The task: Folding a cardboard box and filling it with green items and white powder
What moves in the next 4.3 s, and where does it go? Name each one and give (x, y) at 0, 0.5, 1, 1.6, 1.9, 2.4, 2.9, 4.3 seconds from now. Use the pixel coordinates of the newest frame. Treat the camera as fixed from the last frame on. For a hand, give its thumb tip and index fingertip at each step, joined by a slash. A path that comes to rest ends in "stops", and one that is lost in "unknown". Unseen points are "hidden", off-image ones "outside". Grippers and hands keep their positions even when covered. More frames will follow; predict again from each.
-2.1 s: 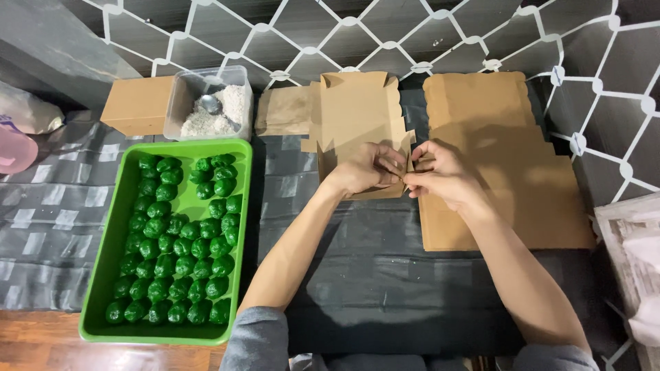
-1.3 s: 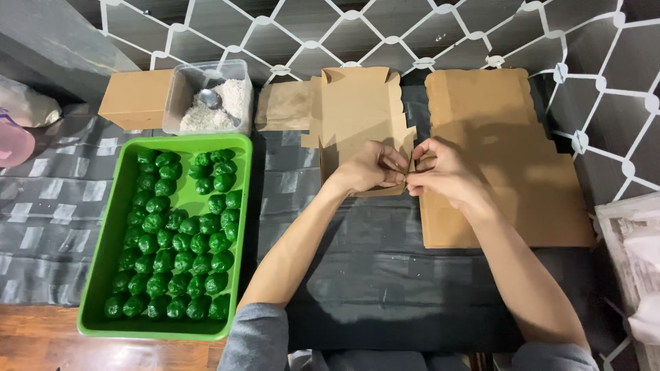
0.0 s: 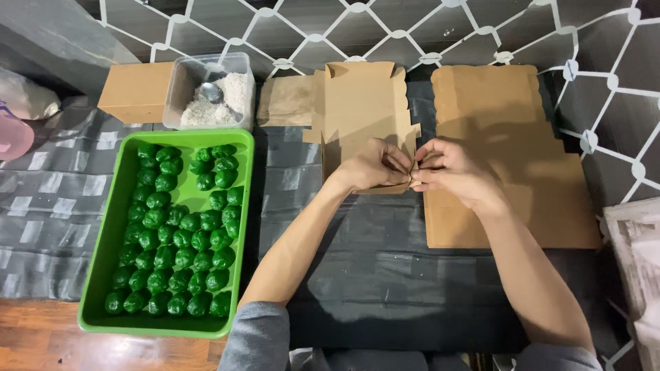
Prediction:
right hand: (412, 174)/(416, 158) (419, 176)/(418, 157) (419, 181)/(416, 165) (420, 172)/(420, 159) (415, 181)/(414, 165) (419, 181)/(417, 174) (415, 178)/(412, 173) (418, 182)/(412, 159)

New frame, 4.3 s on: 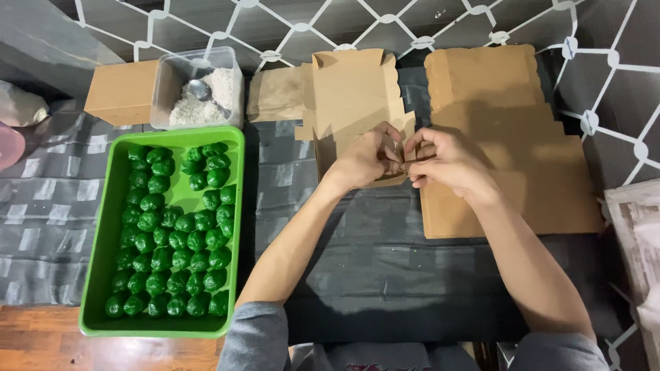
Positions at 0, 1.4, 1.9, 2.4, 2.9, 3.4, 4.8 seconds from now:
left hand: (398, 170)/(403, 146) (400, 174)/(405, 161) (400, 170)/(403, 158) (398, 172)/(404, 162) (395, 169)/(404, 156) (393, 175)/(403, 162) (400, 167)/(396, 151)
right hand: (411, 173)/(405, 150) (412, 168)/(414, 151) (411, 162)/(419, 139) (411, 167)/(419, 149) (409, 165)/(418, 151) (407, 168)/(410, 154) (422, 175)/(424, 173)

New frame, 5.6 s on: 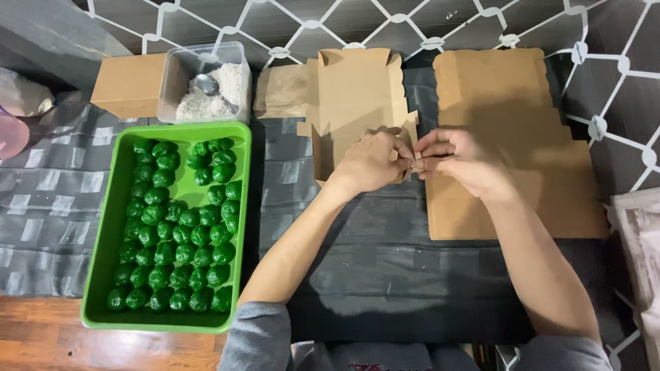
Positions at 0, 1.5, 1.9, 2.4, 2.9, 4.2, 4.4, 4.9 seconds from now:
left hand: (408, 164)/(412, 161) (410, 168)/(411, 164) (408, 170)/(410, 167) (409, 157)/(398, 141) (406, 168)/(401, 144) (411, 174)/(409, 157) stops
right hand: (415, 164)/(417, 147) (412, 165)/(415, 156) (411, 165)/(414, 156) (417, 159)/(421, 148) (415, 163)/(419, 145) (416, 169)/(418, 148) (415, 169)/(417, 147) (411, 167)/(417, 169)

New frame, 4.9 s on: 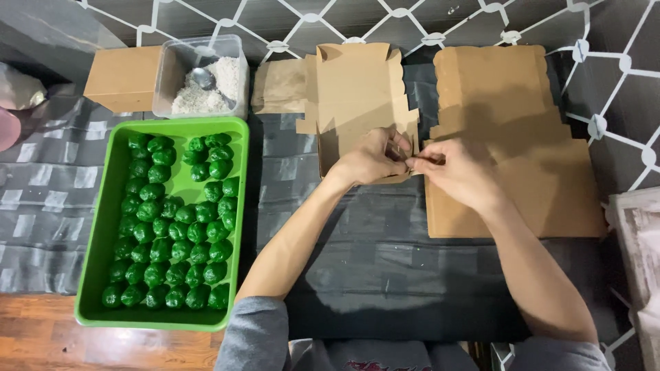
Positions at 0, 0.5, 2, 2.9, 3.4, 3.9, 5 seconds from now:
left hand: (405, 171)/(409, 155) (408, 173)/(413, 158) (410, 169)/(402, 161) (407, 172)/(402, 162) (404, 163)/(410, 158) (403, 175)/(410, 168) (417, 175)/(389, 170)
right hand: (410, 165)/(416, 166) (410, 171)/(416, 173) (409, 163)/(409, 168) (415, 169)/(421, 181) (412, 169)/(416, 156) (415, 165)/(419, 152) (401, 169)/(405, 169)

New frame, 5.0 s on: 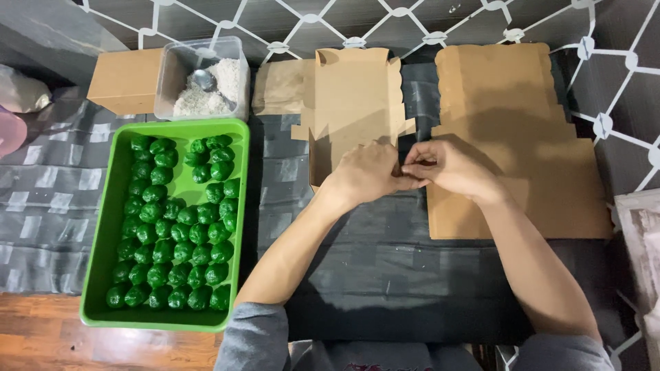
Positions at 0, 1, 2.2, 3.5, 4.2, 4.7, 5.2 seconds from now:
partly folded cardboard box: (355, 121) (356, 120) (354, 123) (359, 118) (359, 127) (359, 128) (362, 132)
left hand: (418, 176)/(389, 171) (400, 152)/(389, 177) (403, 172)/(400, 168) (411, 168)/(389, 160) (401, 117)/(398, 134) (393, 129)/(397, 130) (400, 129)/(407, 130)
right hand: (402, 170)/(406, 170) (413, 167)/(407, 177) (384, 102)/(382, 95) (406, 115)/(402, 107) (405, 133)/(402, 124) (411, 134)/(420, 120) (405, 130)/(419, 118)

